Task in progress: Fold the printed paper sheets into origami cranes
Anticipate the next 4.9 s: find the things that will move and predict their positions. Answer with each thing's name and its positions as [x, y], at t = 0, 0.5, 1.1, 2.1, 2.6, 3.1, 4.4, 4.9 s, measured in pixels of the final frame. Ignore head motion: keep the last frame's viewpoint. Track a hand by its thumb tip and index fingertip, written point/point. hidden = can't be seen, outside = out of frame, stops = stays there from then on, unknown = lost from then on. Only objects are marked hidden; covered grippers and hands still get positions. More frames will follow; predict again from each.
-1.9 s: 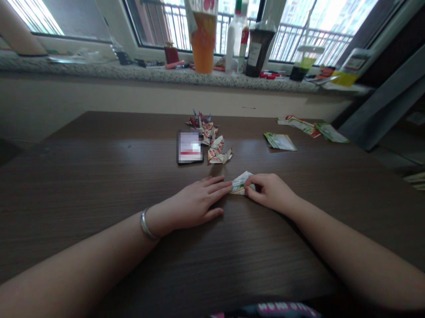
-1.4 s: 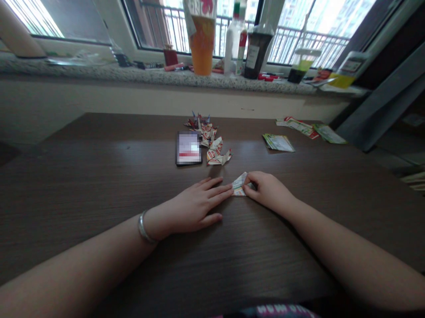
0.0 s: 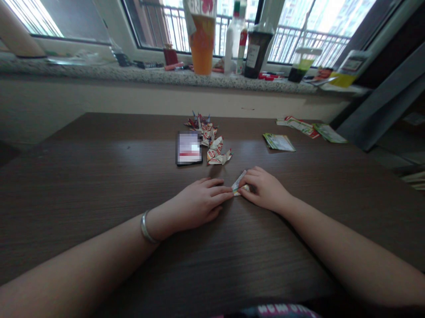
left hand: [220, 208]/[235, 196] [220, 208]/[236, 198] [223, 204]/[234, 199] [228, 210]/[231, 201] [223, 207]/[229, 200] [218, 203]/[223, 204] [222, 207]/[226, 206] [225, 206]/[232, 200]

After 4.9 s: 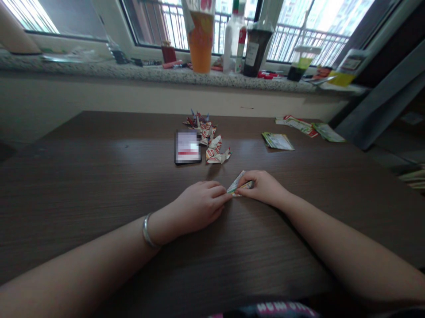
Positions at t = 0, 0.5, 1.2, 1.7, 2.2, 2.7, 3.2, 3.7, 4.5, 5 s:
left hand: [224, 205]/[231, 199] [224, 205]/[231, 200] [221, 205]/[228, 202] [220, 206]/[226, 201] [214, 204]/[222, 203] [217, 203]/[228, 200] [222, 208]/[228, 205] [221, 211]/[231, 205] [220, 207]/[231, 206] [222, 207]/[230, 206]
right hand: [236, 191]/[238, 190] [235, 190]/[237, 190] [235, 189]/[237, 190] [237, 190]/[237, 190] [238, 191]/[239, 191] [238, 192]/[239, 191] [240, 182]/[243, 183] [241, 185]/[239, 181] [239, 199]/[233, 200] [236, 201]/[234, 201]

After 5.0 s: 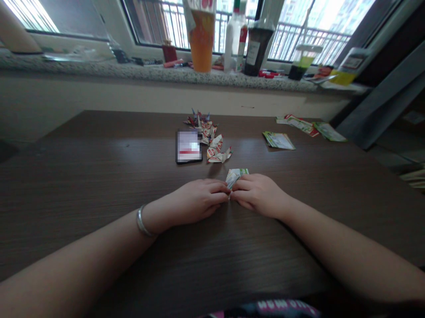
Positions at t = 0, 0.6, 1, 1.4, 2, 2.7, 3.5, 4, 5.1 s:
green and white printed folded paper: [235, 178] [235, 182] [236, 182] [237, 182] [229, 183] [227, 184] [230, 184] [235, 177] [228, 199]
left hand: [221, 204]/[229, 203] [219, 205]/[229, 204] [219, 204]/[228, 204] [218, 205]/[227, 204] [219, 198]/[222, 192] [220, 194]/[221, 193] [211, 190]/[208, 192] [206, 185]/[204, 188] [222, 212]/[229, 186]
right hand: [235, 199]/[233, 199] [245, 194]/[242, 196] [251, 192]/[249, 193] [257, 190]/[254, 193] [241, 192]/[235, 186] [229, 196]/[230, 196] [245, 183]/[243, 185] [249, 178]/[246, 178] [238, 201]/[232, 187]

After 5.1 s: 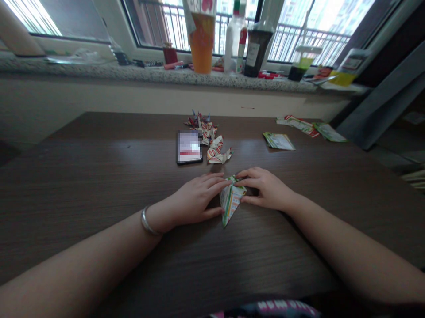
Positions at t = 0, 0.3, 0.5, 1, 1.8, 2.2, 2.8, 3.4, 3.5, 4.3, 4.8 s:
green and white printed folded paper: [230, 199] [230, 196] [231, 193] [233, 196] [234, 196] [232, 201] [233, 192] [232, 191] [232, 191] [230, 188] [231, 186]
left hand: [224, 211]/[231, 186] [225, 209]/[230, 184] [225, 208]/[229, 182] [225, 207]/[229, 181] [222, 190]/[222, 182] [223, 190]/[226, 182] [219, 194]/[219, 195] [222, 204]/[227, 203] [222, 205]/[227, 203] [226, 210]/[220, 208] [227, 216]/[234, 201]
right hand: [240, 201]/[234, 187] [240, 194]/[234, 185] [246, 180]/[244, 190] [244, 201]/[239, 192] [245, 206]/[235, 184] [245, 205]/[235, 184] [246, 197]/[238, 188] [248, 198]/[242, 193] [247, 197]/[242, 194] [245, 197]/[249, 197] [247, 194]/[248, 197]

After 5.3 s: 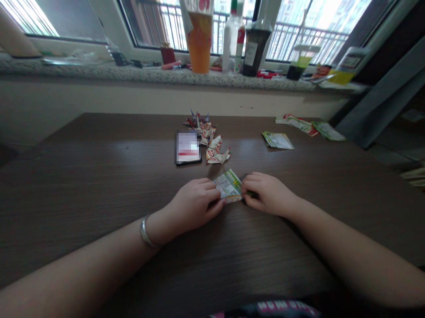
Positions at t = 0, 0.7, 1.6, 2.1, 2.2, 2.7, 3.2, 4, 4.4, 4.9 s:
left hand: [225, 202]/[217, 205] [224, 203]/[223, 200] [224, 192]/[222, 195] [218, 190]/[216, 192] [218, 189]/[217, 191] [223, 194]/[223, 197] [213, 190]/[211, 193] [219, 200]/[224, 185] [218, 197]/[229, 193] [222, 211]/[233, 207]
right hand: [245, 196]/[244, 197] [238, 197]/[239, 197] [240, 192]/[239, 193] [250, 186]/[249, 187] [249, 186]/[247, 185] [236, 197]/[233, 196] [248, 196]/[246, 198] [247, 200]/[242, 200] [246, 193]/[238, 190] [250, 188]/[242, 188]

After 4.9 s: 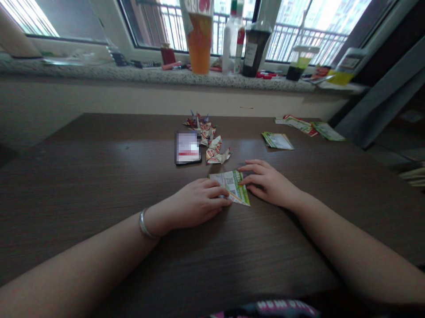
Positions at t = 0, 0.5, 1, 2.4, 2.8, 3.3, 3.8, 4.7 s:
left hand: [222, 209]/[233, 205] [223, 218]/[237, 205] [226, 216]/[232, 209] [224, 206]/[226, 201] [221, 195]/[222, 196] [221, 196]/[220, 198] [216, 192]/[216, 195] [215, 189]/[215, 187]
right hand: [250, 186]/[242, 186] [248, 192]/[243, 192] [243, 196]/[239, 197] [241, 200]/[238, 197] [236, 193]/[233, 194] [234, 195]/[232, 198] [239, 192]/[238, 195] [248, 188]/[245, 190]

